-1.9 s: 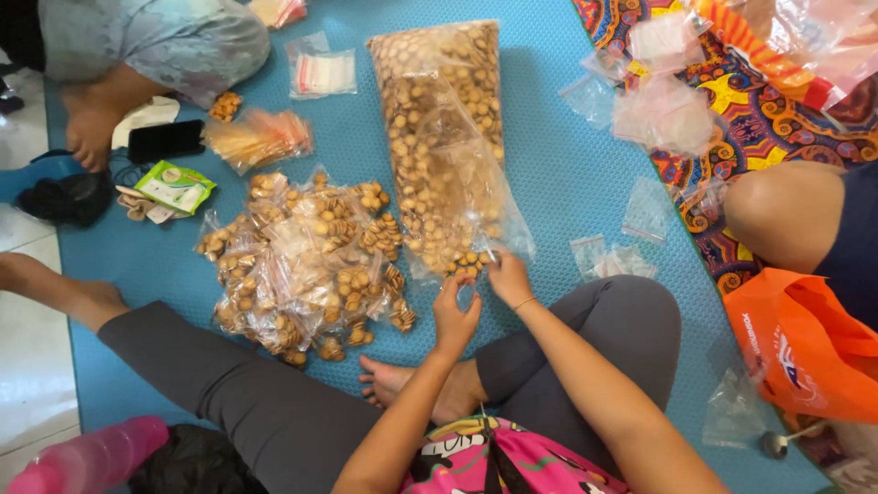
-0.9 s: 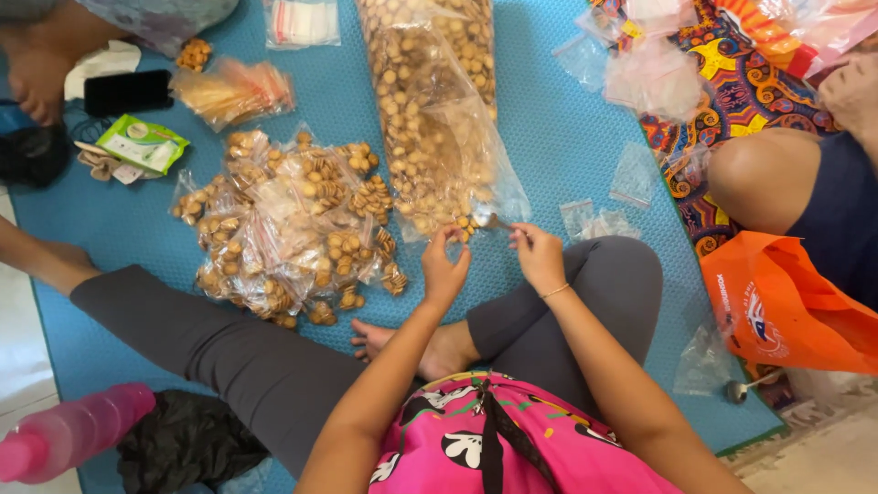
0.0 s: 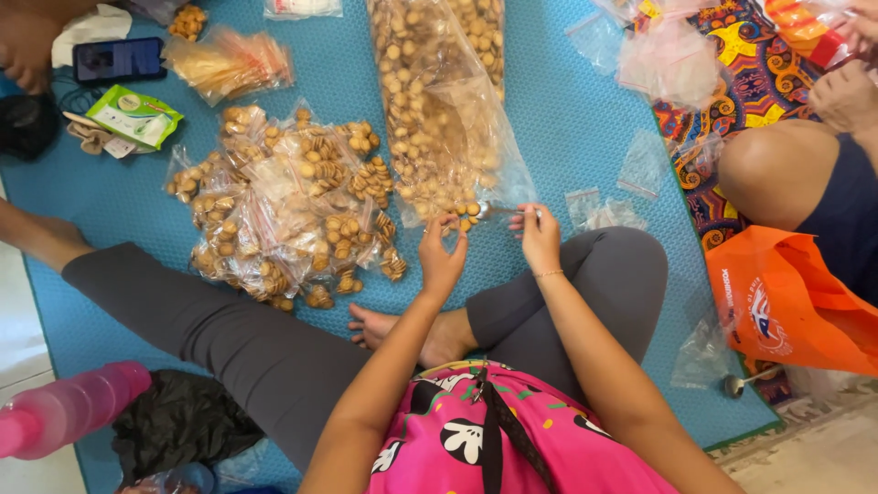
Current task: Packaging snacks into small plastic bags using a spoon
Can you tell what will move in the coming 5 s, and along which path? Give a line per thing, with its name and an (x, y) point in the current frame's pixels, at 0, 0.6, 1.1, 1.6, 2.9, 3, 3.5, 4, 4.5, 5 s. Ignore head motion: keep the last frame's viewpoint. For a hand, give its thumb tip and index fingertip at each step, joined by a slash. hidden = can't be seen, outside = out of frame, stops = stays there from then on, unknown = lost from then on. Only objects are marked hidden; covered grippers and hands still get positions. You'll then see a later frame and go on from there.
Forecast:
metal spoon: (502, 209) (494, 211) (514, 226) (510, 206) (502, 211) (512, 209) (514, 219) (520, 204) (491, 209) (503, 207)
small clear zip bag: (450, 235) (456, 235) (466, 232) (461, 221) (454, 227) (457, 225) (471, 229) (461, 228) stops
left hand: (463, 235)/(456, 218) (471, 235)/(455, 212) (482, 233)/(466, 210) (475, 222)/(464, 207) (469, 226)/(457, 209) (471, 224)/(458, 207) (487, 229)/(475, 205) (476, 226)/(467, 209) stops
right hand: (531, 206)/(518, 209) (532, 211)/(519, 209) (557, 213)/(542, 218) (551, 200)/(538, 207) (540, 210)/(525, 210) (553, 207)/(538, 208) (549, 206)/(535, 213) (556, 197)/(543, 203) (520, 207)/(506, 206) (543, 209)/(530, 207)

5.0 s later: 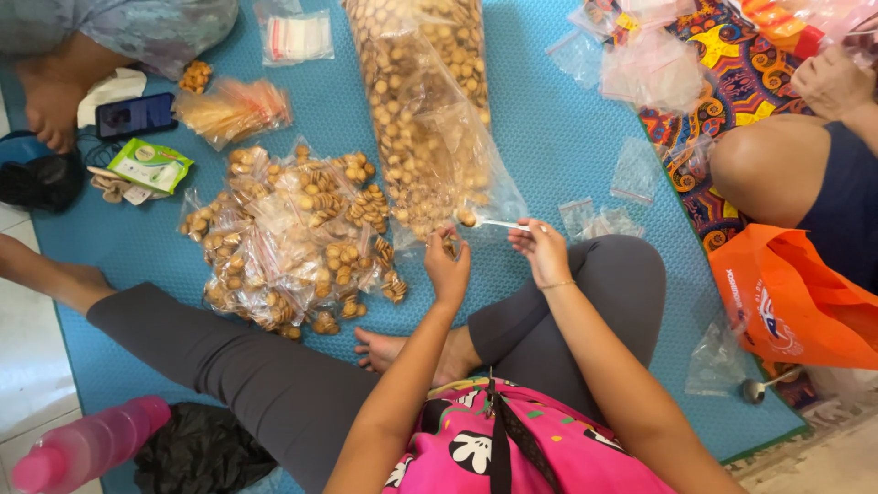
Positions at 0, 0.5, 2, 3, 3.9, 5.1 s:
metal spoon: (492, 222) (496, 233) (463, 235) stops
small clear zip bag: (451, 246) (461, 244) (472, 264) (304, 215) hidden hidden
small clear zip bag: hidden hidden (575, 216) (575, 216) (575, 216) (547, 182)
left hand: (466, 244)/(453, 230) (476, 246)/(461, 227) (471, 245)/(471, 241) (283, 215)/(292, 215) (277, 213)/(276, 197) (434, 258)/(420, 236)
right hand: (533, 221)/(520, 220) (527, 224)/(516, 231) (476, 244)/(477, 242) (480, 245)/(477, 246) (514, 218)/(508, 229) (554, 180)/(563, 180)

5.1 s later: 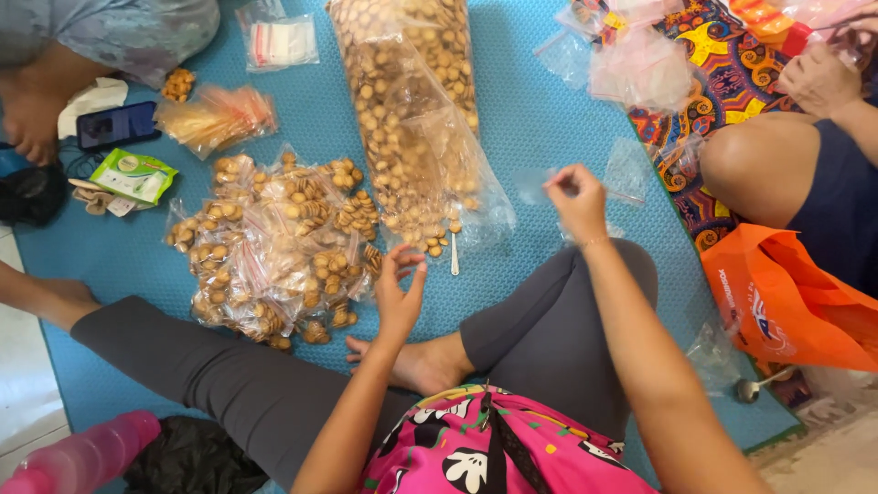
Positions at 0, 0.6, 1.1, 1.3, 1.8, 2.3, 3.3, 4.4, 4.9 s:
small clear zip bag: (538, 185) (462, 266) (468, 263) (467, 273) (467, 283) (448, 266) (441, 256) stops
left hand: (424, 266)/(410, 244) (465, 258)/(467, 251) (467, 260)/(472, 247) (466, 266)/(472, 258) (474, 298)/(484, 259) (460, 272)/(459, 255) (454, 258)/(448, 236) stops
right hand: (545, 184)/(553, 183) (467, 260)/(466, 256) (473, 261)/(470, 258) (465, 278)/(458, 274) (480, 303)/(469, 305) (491, 253)/(482, 253) (466, 232)/(465, 222) (471, 217)/(465, 209) (436, 175)/(422, 164)

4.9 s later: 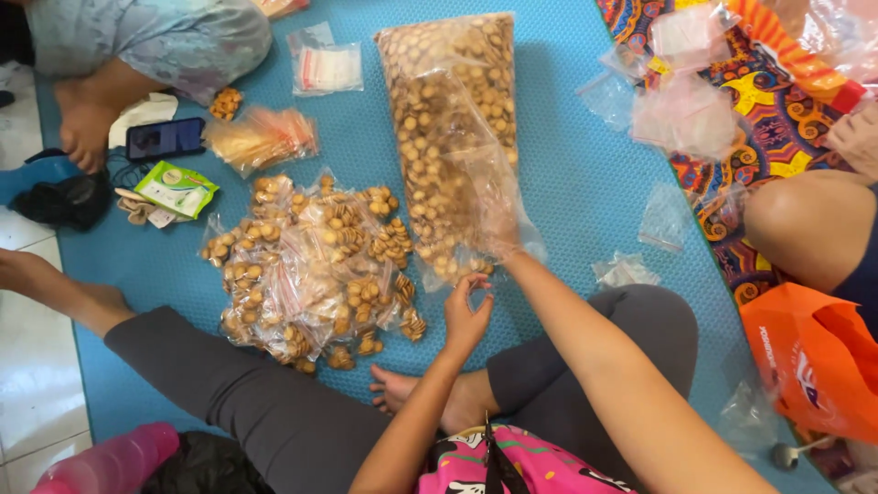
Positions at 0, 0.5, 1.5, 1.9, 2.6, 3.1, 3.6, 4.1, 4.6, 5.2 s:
metal spoon: hidden hidden (524, 284) (550, 276) (526, 277) (529, 277) (537, 291) (533, 298) (550, 283) (520, 288)
right hand: (475, 211)/(462, 199) (476, 255)/(468, 243) (528, 284)/(517, 278) (562, 266)/(555, 270) (544, 266)/(529, 264) (553, 264)/(538, 264) (567, 265)/(550, 272) (537, 280)/(530, 287) (560, 263)/(553, 268) (529, 274)/(516, 271)

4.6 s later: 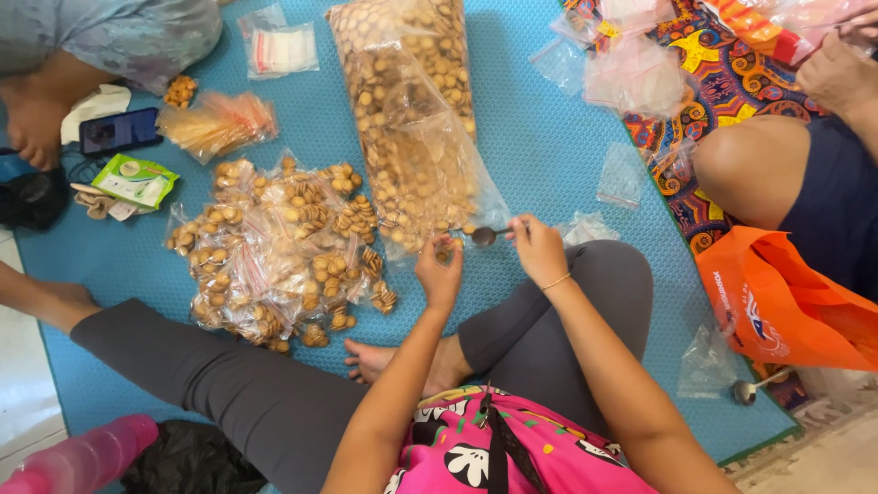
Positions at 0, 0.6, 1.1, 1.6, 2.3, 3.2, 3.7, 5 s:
metal spoon: (497, 232) (475, 245) (484, 229) (493, 239) (465, 254) (484, 237) (471, 241) (471, 233)
right hand: (515, 220)/(510, 227) (490, 236)/(478, 236) (510, 222)/(498, 223) (527, 220)/(514, 229) (480, 262)/(479, 265) (500, 227)/(496, 233) (495, 238)/(481, 236) (494, 234)/(483, 230)

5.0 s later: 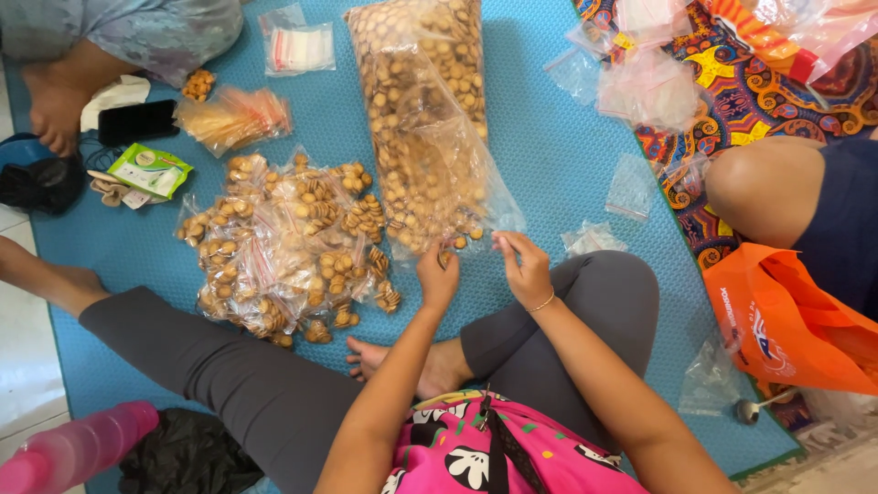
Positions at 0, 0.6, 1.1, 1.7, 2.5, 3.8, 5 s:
metal spoon: (484, 236) (471, 236) (469, 224) stops
small clear zip bag: (444, 257) (455, 256) (464, 261) (469, 258) (468, 253) hidden hidden
left hand: (456, 253)/(449, 238) (452, 240)/(455, 232) (464, 250)/(460, 245) (471, 249)/(468, 243) (455, 236)/(470, 238) (253, 267)/(245, 256) (283, 277)/(278, 269)
right hand: (504, 239)/(493, 235) (477, 268)/(464, 257) (471, 247)/(469, 240) (470, 243)/(473, 241) (482, 231)/(472, 237) (544, 208)/(553, 205) (570, 191)/(576, 189)

